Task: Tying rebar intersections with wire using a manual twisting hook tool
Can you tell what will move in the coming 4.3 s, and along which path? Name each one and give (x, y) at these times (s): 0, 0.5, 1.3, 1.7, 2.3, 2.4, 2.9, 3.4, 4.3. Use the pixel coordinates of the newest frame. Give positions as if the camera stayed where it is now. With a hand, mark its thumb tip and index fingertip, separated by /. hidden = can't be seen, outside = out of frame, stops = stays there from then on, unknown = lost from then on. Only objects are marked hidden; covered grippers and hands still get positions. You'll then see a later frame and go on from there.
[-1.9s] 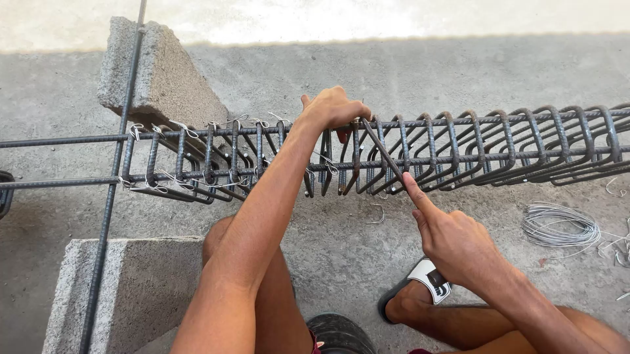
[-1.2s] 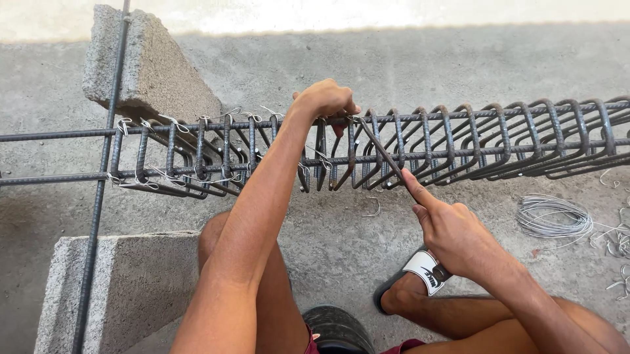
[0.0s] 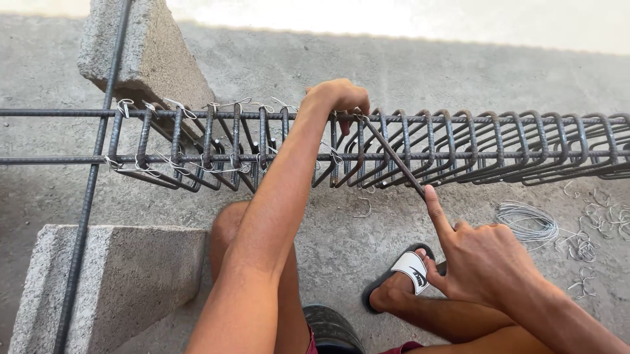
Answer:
T-handled steel twisting hook: (413, 182) (403, 181) (402, 184) (429, 184) (427, 181) (430, 176) (441, 168) (467, 159) (468, 119)
left hand: (368, 109)/(360, 123) (367, 103)/(364, 124) (366, 111)/(350, 124) (356, 104)/(351, 112) (362, 132)/(350, 118) (368, 130)/(350, 118) (362, 112)/(352, 125) (351, 117)/(346, 126) (339, 119)/(342, 125)
right hand: (418, 254)/(434, 186) (417, 263)/(427, 188) (414, 267)/(423, 191) (467, 237)/(436, 186) (437, 253)/(449, 185) (442, 249)/(455, 178) (474, 229)/(466, 161) (515, 197)/(526, 172) (501, 120)/(533, 81)

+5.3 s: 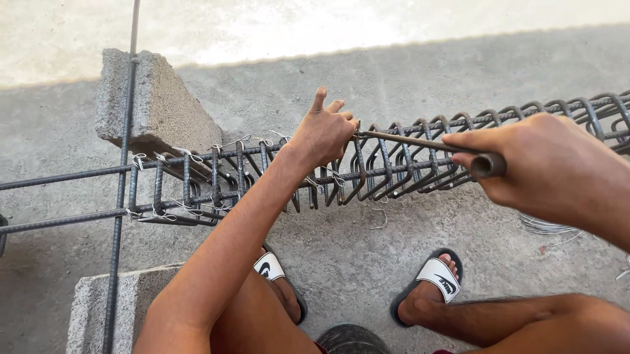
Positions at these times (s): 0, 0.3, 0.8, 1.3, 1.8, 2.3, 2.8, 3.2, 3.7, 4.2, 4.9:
T-handled steel twisting hook: (431, 145) (422, 172) (422, 179) (427, 177) (404, 174) (415, 153) (432, 124) (441, 134) (459, 131) (444, 151) (438, 164)
left hand: (338, 130)/(343, 131) (338, 131)/(347, 112) (349, 143)/(345, 113) (369, 162)/(347, 115) (365, 165)/(346, 115) (367, 164)/(343, 112) (368, 167)/(344, 113) (366, 166)/(341, 115) (364, 162)/(340, 114) (363, 163)/(341, 114) (360, 177)/(340, 115)
right hand: (470, 159)/(453, 146) (471, 224)/(445, 178) (454, 221)/(441, 188) (458, 213)/(443, 184) (441, 230)/(420, 195) (452, 178)/(441, 170) (458, 93)/(503, 137) (466, 146)/(465, 116) (508, 117)/(504, 106) (491, 159)/(484, 161) (485, 194)/(491, 205)

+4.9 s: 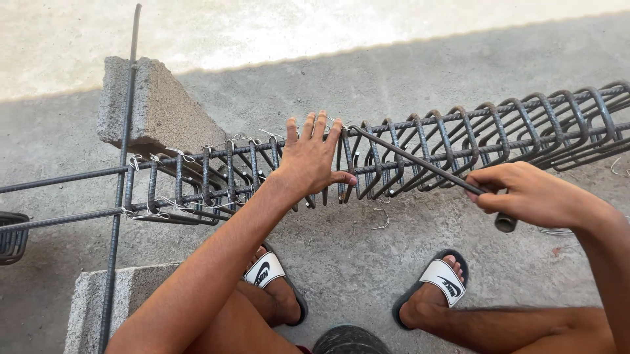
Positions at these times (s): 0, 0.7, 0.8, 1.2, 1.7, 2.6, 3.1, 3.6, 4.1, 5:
T-handled steel twisting hook: (435, 169) (377, 162) (378, 156) (379, 157) (407, 133) (410, 139) (426, 119) (554, 100) (566, 105) (513, 113)
short silver tie wire: (349, 129) hidden hidden hidden (329, 126) stops
left hand: (357, 183)/(336, 121) (352, 181)/(339, 121) (352, 182)/(340, 123) (355, 183)/(340, 122) (353, 173)/(326, 125) (351, 187)/(343, 116) (334, 112)/(310, 82) (421, 208)/(408, 198) (395, 222)/(395, 221) (375, 203)/(374, 202)
right hand: (485, 199)/(491, 212) (400, 190)/(380, 180) (402, 180)/(383, 170) (399, 185)/(384, 172) (424, 171)/(405, 154) (423, 173)/(407, 163) (439, 158)/(422, 142) (540, 121)/(545, 115) (556, 129)/(555, 122) (505, 158)/(505, 152)

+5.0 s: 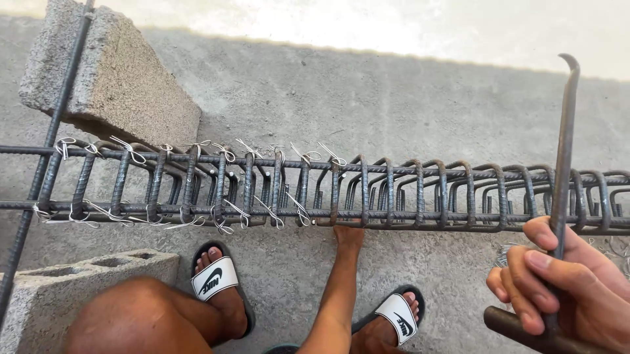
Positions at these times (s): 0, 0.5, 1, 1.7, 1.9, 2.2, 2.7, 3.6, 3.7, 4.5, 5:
T-handled steel twisting hook: (560, 202) (515, 206) (578, 254) (508, 194) (480, 182) (436, 201) (446, 243) (420, 225) (396, 221) (423, 244) (377, 270)
short silver tie wire: hidden hidden hidden (407, 256) (393, 247) (384, 255) (383, 251) (379, 254) (371, 259) (379, 270) (370, 313)
left hand: (362, 222)/(361, 221) (364, 246)/(359, 249) (405, 335)/(406, 334) (384, 273)/(394, 277) (396, 316)/(404, 243) (380, 285)/(381, 274) (359, 246)/(351, 278) (355, 261)/(341, 286) (346, 265)/(330, 285) (355, 270)/(347, 291) (358, 317)/(316, 327)
right hand: (536, 249)/(539, 243) (517, 237)/(505, 222) (509, 273)/(475, 230) (403, 265)/(394, 225) (397, 248)/(385, 217) (383, 252)/(370, 248) (411, 276)/(384, 274) (370, 278)/(398, 277) (372, 281)/(391, 282) (409, 268)/(388, 297) (377, 318)/(378, 346)

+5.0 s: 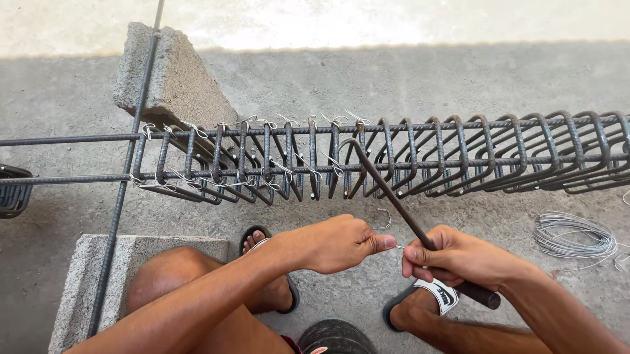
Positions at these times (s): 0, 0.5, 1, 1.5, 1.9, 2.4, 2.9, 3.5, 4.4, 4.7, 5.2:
T-handled steel twisting hook: (404, 213) (394, 240) (417, 209) (406, 207) (408, 197) (409, 190) (408, 182) (410, 229) (408, 212) (405, 221) (417, 202)
short silver tie wire: (401, 247) (394, 260) (398, 232) (392, 225) (399, 217) (404, 214) (411, 202) (407, 243) (394, 233) (392, 232) (398, 214)
left hand: (391, 242)/(355, 262) (383, 258)/(348, 268) (388, 222)/(353, 248) (382, 220)/(361, 236) (364, 224)/(377, 223) (388, 209)/(377, 221) (394, 206)/(375, 217) (387, 226)/(364, 238) (379, 217)/(355, 225) (375, 214)/(352, 223) (378, 201)/(355, 213)
right hand: (408, 253)/(412, 279) (396, 268)/(411, 290) (414, 240)/(422, 261) (409, 230)/(422, 258) (415, 221)/(435, 243) (419, 218)/(432, 244) (439, 209)/(429, 213) (419, 264)/(404, 270) (409, 247)/(394, 259) (405, 247)/(404, 265) (417, 233)/(409, 246)

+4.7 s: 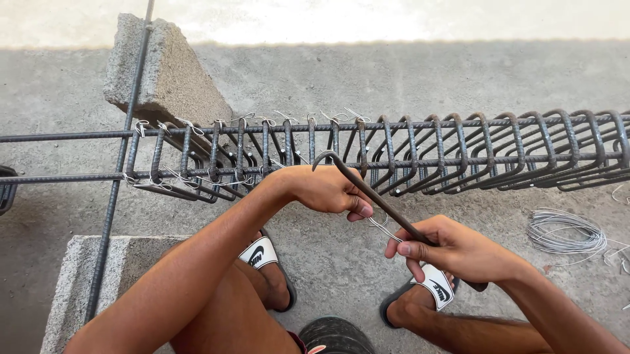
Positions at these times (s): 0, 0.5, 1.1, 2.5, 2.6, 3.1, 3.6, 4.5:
T-handled steel twisting hook: (399, 218) (411, 199) (426, 180) (427, 192) (424, 193) (415, 186) (399, 178) (396, 174)
short silver tie wire: (386, 230) (392, 212) (393, 181) (402, 192) (401, 196) (394, 190) (384, 186) (379, 179)
left hand: (369, 212)/(346, 221) (372, 198)/(349, 211) (377, 150)/(366, 177) (353, 127)/(345, 115) (353, 132)/(341, 131) (355, 159)/(341, 175) (351, 162)/(353, 162) (347, 151)/(342, 145)
right hand: (399, 245)/(399, 263) (411, 230)/(403, 244) (419, 207)/(410, 221) (427, 212)/(417, 223) (424, 214)/(416, 227) (410, 204)/(407, 219) (391, 195)/(387, 206) (386, 193)/(378, 192)

